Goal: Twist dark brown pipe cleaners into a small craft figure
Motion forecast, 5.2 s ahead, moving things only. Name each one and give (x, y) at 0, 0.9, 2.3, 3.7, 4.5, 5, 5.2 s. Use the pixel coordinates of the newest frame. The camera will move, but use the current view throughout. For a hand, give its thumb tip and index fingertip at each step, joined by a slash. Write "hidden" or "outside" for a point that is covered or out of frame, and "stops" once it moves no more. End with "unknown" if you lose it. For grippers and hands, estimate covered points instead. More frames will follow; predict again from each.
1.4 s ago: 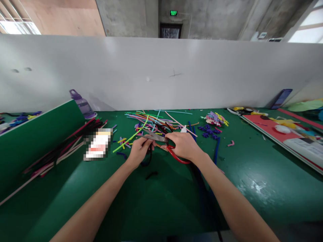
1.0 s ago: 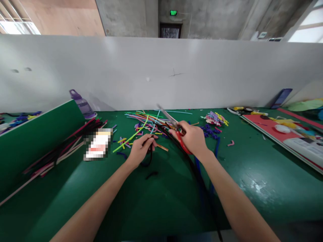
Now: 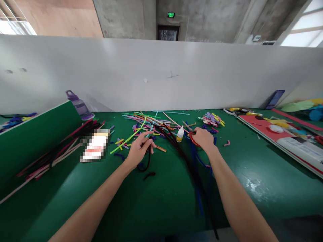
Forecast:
left hand: (153, 140)/(154, 134) (152, 139)/(154, 138) (153, 139)/(156, 137) (157, 144)/(162, 139) (158, 145)/(155, 155) (157, 144)/(158, 157) (157, 144)/(157, 157)
right hand: (191, 133)/(194, 133) (162, 142)/(160, 142) (151, 149)/(151, 158) (158, 141)/(164, 149) (160, 139)/(166, 148) (162, 137)/(169, 145) (162, 137)/(169, 145)

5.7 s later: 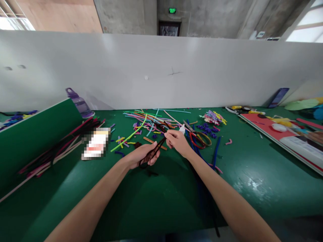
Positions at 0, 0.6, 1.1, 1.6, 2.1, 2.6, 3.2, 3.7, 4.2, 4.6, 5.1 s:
long dark brown pipe cleaner: (152, 153) (152, 152) (155, 150) (157, 148) (157, 147) (160, 144) (151, 158) (152, 153) (154, 151) (161, 153) (164, 154)
left hand: (158, 142)/(158, 157) (158, 142)/(157, 156) (156, 139)/(162, 157) (157, 141)/(157, 157) (156, 139)/(158, 156) (156, 139)/(161, 157) (157, 141)/(164, 153) (158, 142)/(160, 154) (160, 144)/(158, 155) (163, 152)/(162, 160) (163, 165)/(166, 166)
right hand: (165, 134)/(171, 142) (165, 134)/(172, 142) (167, 131)/(173, 140) (170, 130)/(175, 138) (170, 129)/(175, 138) (173, 126)/(178, 135) (161, 138)/(168, 147) (164, 135)/(170, 144) (166, 133)/(172, 142) (169, 131)/(174, 140) (170, 130)/(175, 138)

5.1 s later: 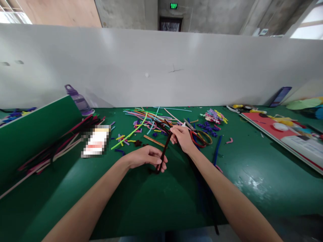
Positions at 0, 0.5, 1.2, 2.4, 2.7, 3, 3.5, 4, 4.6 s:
long dark brown pipe cleaner: (164, 152) (165, 152) (168, 148) (167, 147) (164, 148) (164, 149) (157, 151) (156, 151) (157, 146)
left hand: (164, 163)/(167, 164) (163, 168)/(166, 167) (164, 164)/(166, 169) (164, 169)/(160, 170) (164, 168)/(162, 170) (165, 161)/(165, 166) (161, 150)/(162, 155) (160, 150)/(162, 154) (161, 148)/(163, 152)
right hand: (170, 129)/(175, 137) (171, 128)/(176, 136) (175, 126)/(180, 133) (175, 124)/(177, 133) (163, 135)/(164, 141) (161, 139)/(161, 144) (157, 137)/(157, 144) (157, 134)/(156, 143) (157, 136)/(162, 144)

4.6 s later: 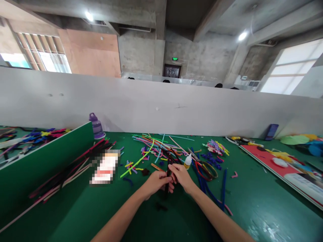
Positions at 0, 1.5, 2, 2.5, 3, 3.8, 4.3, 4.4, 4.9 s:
long dark brown pipe cleaner: (168, 176) (169, 177) (168, 178) (172, 169) (167, 173) (161, 171) (166, 165) stops
left hand: (173, 178)/(174, 183) (174, 179)/(174, 183) (174, 179)/(174, 184) (166, 163)/(169, 173) (170, 168)/(172, 170) (162, 162)/(163, 164) (171, 170)/(170, 170) stops

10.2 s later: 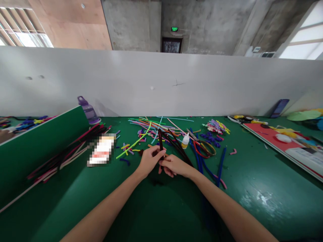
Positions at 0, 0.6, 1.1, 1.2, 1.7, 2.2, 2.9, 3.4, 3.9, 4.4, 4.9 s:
long dark brown pipe cleaner: (161, 147) (161, 147) (153, 145) (156, 143) (158, 143) (159, 144) (160, 144) (159, 144) (157, 146) (155, 147) (154, 149)
left hand: (165, 151)/(166, 151) (165, 151)/(166, 151) (147, 138)/(149, 140) (146, 138)/(149, 139) (148, 138)/(151, 140) (152, 140)/(151, 141) (153, 140)/(151, 141) (150, 139)/(151, 142) (150, 140)/(152, 140) (156, 141)/(160, 146) (154, 140)/(158, 143)
right hand: (160, 163)/(161, 173) (160, 163)/(160, 173) (164, 151)/(168, 161) (168, 145)/(171, 156) (172, 142)/(173, 152) (172, 142)/(172, 153) (173, 141)/(171, 152) (171, 144)/(167, 146) (168, 149)/(165, 147) (163, 155)/(161, 155) (159, 161)/(160, 168)

